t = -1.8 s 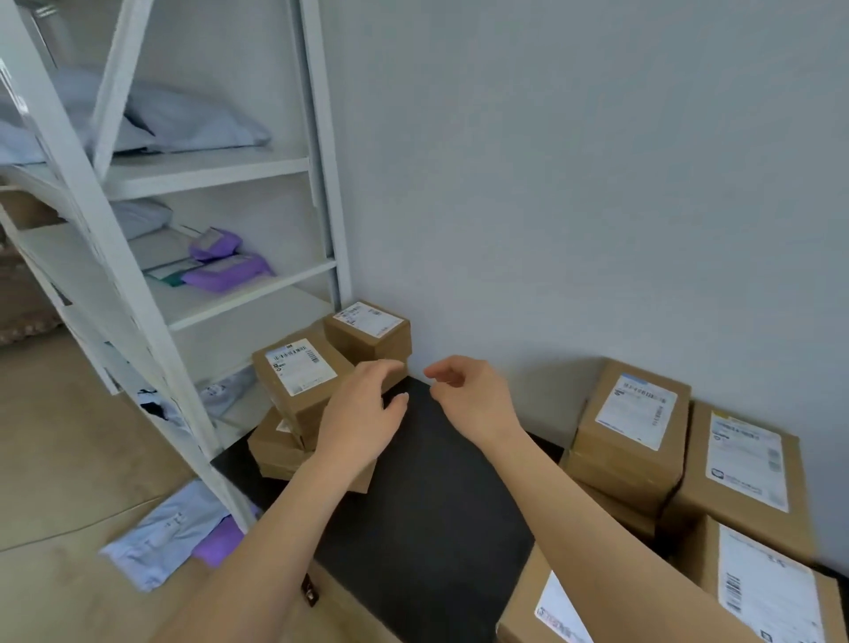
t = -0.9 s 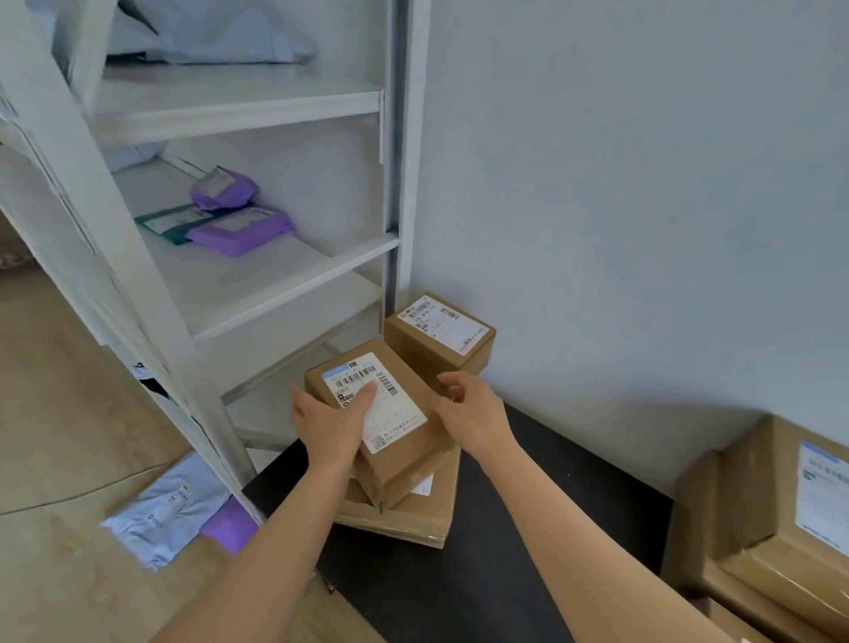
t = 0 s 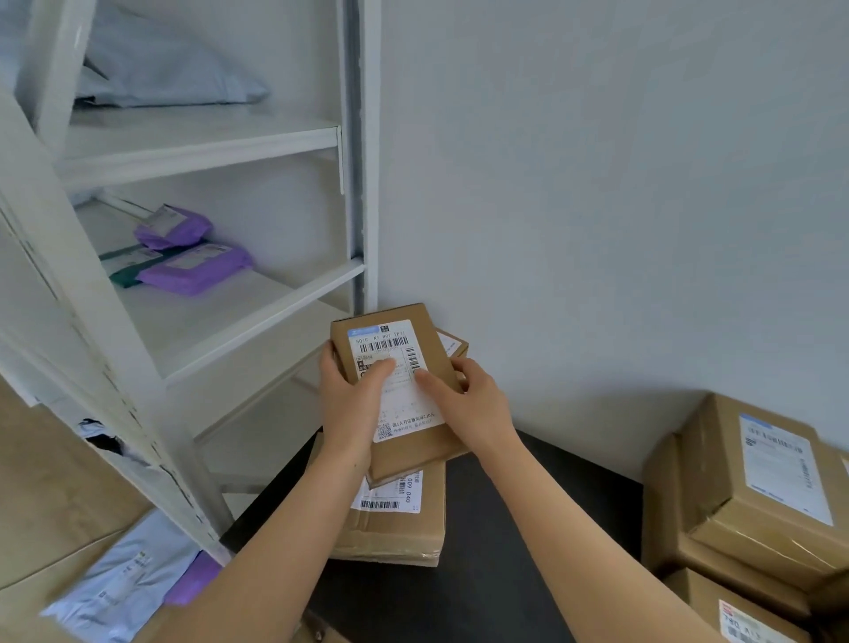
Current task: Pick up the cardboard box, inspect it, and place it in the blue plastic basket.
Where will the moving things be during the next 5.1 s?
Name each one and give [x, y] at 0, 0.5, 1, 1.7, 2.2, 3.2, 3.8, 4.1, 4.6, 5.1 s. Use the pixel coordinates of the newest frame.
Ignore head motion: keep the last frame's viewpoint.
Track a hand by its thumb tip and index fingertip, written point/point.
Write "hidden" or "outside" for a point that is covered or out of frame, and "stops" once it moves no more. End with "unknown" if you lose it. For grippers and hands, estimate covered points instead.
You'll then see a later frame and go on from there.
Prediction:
small cardboard box with blue-marked label: [399, 390] [517, 420] [546, 508] [547, 555] [547, 559] [552, 547] [548, 532] [544, 527] [554, 533] [558, 536]
left hand: [387, 359]/[356, 337] [521, 395]/[482, 349] [554, 486]/[515, 434] [550, 534]/[521, 482] [545, 540]/[511, 482] [545, 502]/[526, 484] [547, 486]/[504, 461] [539, 477]/[500, 456] [559, 504]/[526, 454] [563, 512]/[536, 468]
right hand: [419, 365]/[436, 353] [526, 393]/[549, 390] [560, 491]/[596, 486] [556, 540]/[599, 540] [555, 545]/[595, 540] [558, 541]/[590, 540] [569, 518]/[603, 499] [574, 509]/[590, 497] [562, 507]/[599, 503] [562, 513]/[601, 510]

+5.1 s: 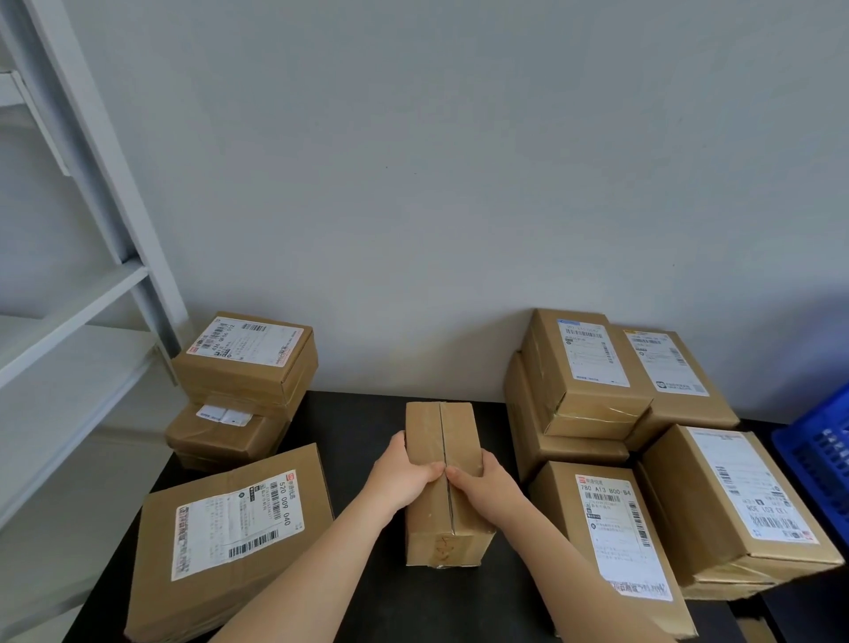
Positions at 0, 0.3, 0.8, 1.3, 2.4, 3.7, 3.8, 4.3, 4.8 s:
left hand: [444, 460]/[412, 429] [446, 463]/[416, 431] [443, 466]/[415, 439] [441, 466]/[414, 437] [396, 428]/[392, 418] [429, 448]/[409, 436] [434, 452]/[410, 435] [440, 458]/[403, 439] [439, 460]/[404, 442]
right hand: [443, 462]/[475, 442] [445, 464]/[476, 445] [445, 467]/[472, 446] [444, 468]/[473, 448] [440, 451]/[466, 416] [457, 452]/[474, 438] [456, 452]/[479, 438] stops

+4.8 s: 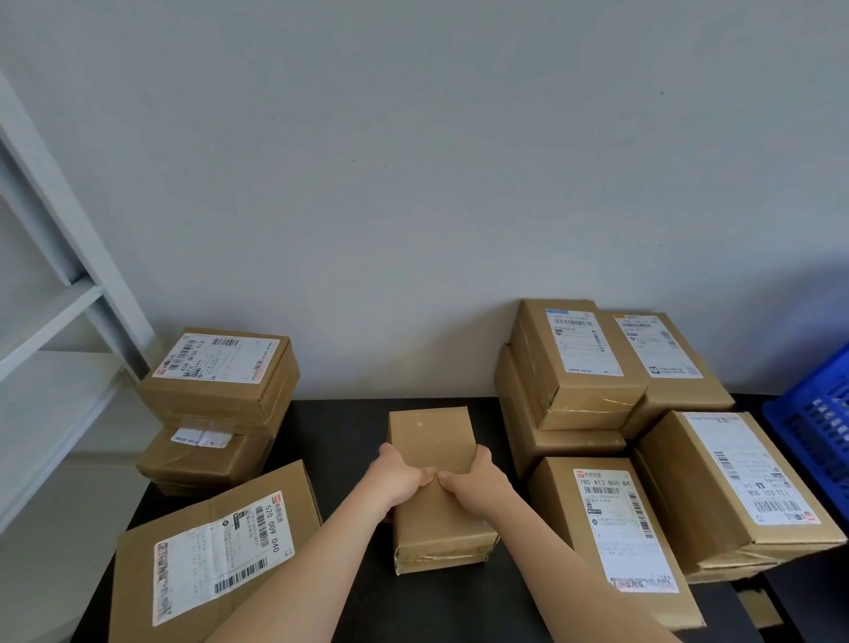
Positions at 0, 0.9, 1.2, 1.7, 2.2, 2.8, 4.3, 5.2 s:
small cardboard box with blue-marked label: [439, 488] [440, 487] [440, 484] [437, 471] [433, 468] [445, 471] [441, 470] [444, 449]
left hand: [432, 466]/[395, 449] [433, 465]/[383, 460] [388, 443]/[395, 460] [393, 433]/[382, 440] [391, 426]/[373, 431] [424, 433]/[396, 421] [435, 450]/[405, 437] [419, 411]/[402, 415]
right hand: [438, 468]/[476, 440] [438, 471]/[475, 443] [444, 469]/[476, 441] [454, 457]/[478, 435] [457, 448]/[467, 426] [466, 435]/[466, 430] [448, 459]/[458, 442] [458, 425]/[461, 423]

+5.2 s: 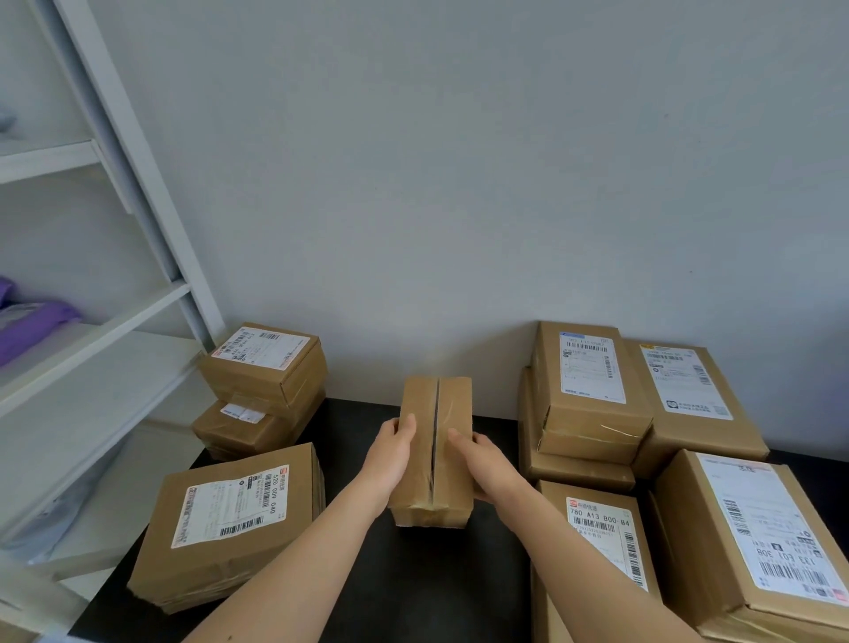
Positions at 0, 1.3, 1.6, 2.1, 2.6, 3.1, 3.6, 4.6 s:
small cardboard box with blue-marked label: [434, 452] [453, 452] [451, 450] [447, 449] [447, 449] [444, 449] [450, 450] [443, 442]
left hand: [411, 411]/[403, 416] [442, 390]/[418, 384] [446, 397]/[417, 383] [441, 398]/[417, 380] [441, 398]/[418, 380] [406, 393]/[407, 402] [417, 516]/[410, 459] [425, 431]/[412, 434]
right hand: [446, 430]/[459, 433] [466, 393]/[489, 383] [454, 399]/[477, 385] [450, 403]/[474, 390] [450, 403]/[470, 393] [468, 392]/[476, 402] [482, 512]/[482, 477] [451, 483]/[468, 425]

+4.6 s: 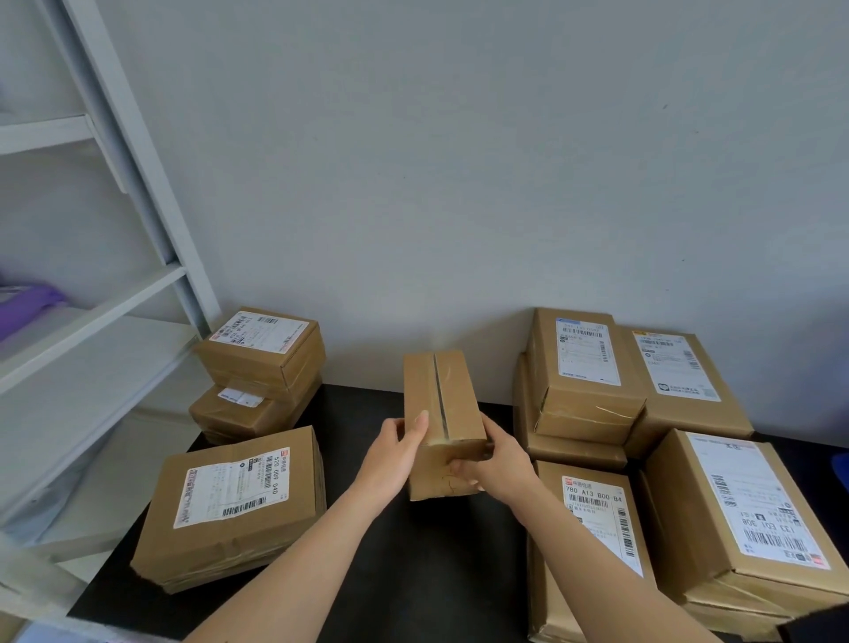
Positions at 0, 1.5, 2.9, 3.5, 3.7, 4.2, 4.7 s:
small cardboard box with blue-marked label: [444, 424] [442, 429] [441, 433] [438, 395] [430, 383] [442, 380] [546, 426]
left hand: [428, 413]/[412, 417] [430, 374]/[401, 351] [376, 353]/[380, 361] [363, 376]/[342, 378] [366, 364]/[353, 391] [385, 343]/[389, 347] [498, 367]/[512, 373]
right hand: [452, 463]/[468, 408] [446, 379]/[457, 379] [398, 403]/[459, 350] [430, 360]/[495, 343] [437, 352]/[505, 350] [492, 351]/[501, 348] [589, 381]/[595, 399]

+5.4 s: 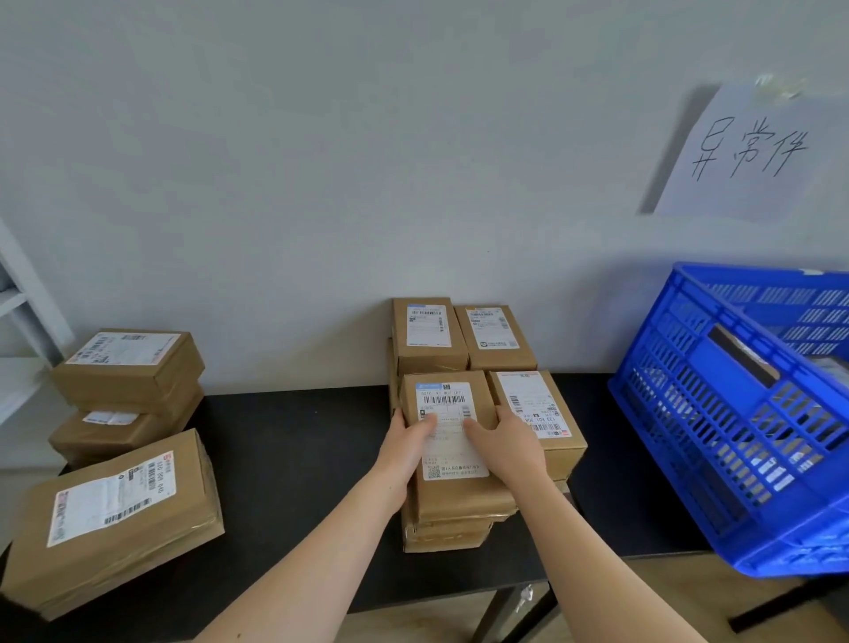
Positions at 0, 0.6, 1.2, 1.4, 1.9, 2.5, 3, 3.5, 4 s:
wide cardboard box with red-marked label: [114, 517] [114, 517] [114, 517] [114, 517] [114, 517] [164, 500] [243, 478] stops
left hand: [436, 416]/[423, 405] [425, 407]/[421, 394] [352, 386]/[356, 374] [296, 394]/[301, 381] [151, 434]/[146, 417] [132, 464]/[88, 444] [228, 459]/[195, 418] [229, 461]/[201, 419] [230, 463]/[184, 416]
right hand: [466, 414]/[490, 405] [465, 418]/[473, 386] [387, 381]/[377, 363] [333, 389]/[321, 371] [199, 445]/[195, 418] [187, 468]/[230, 422] [247, 464]/[305, 410] stops

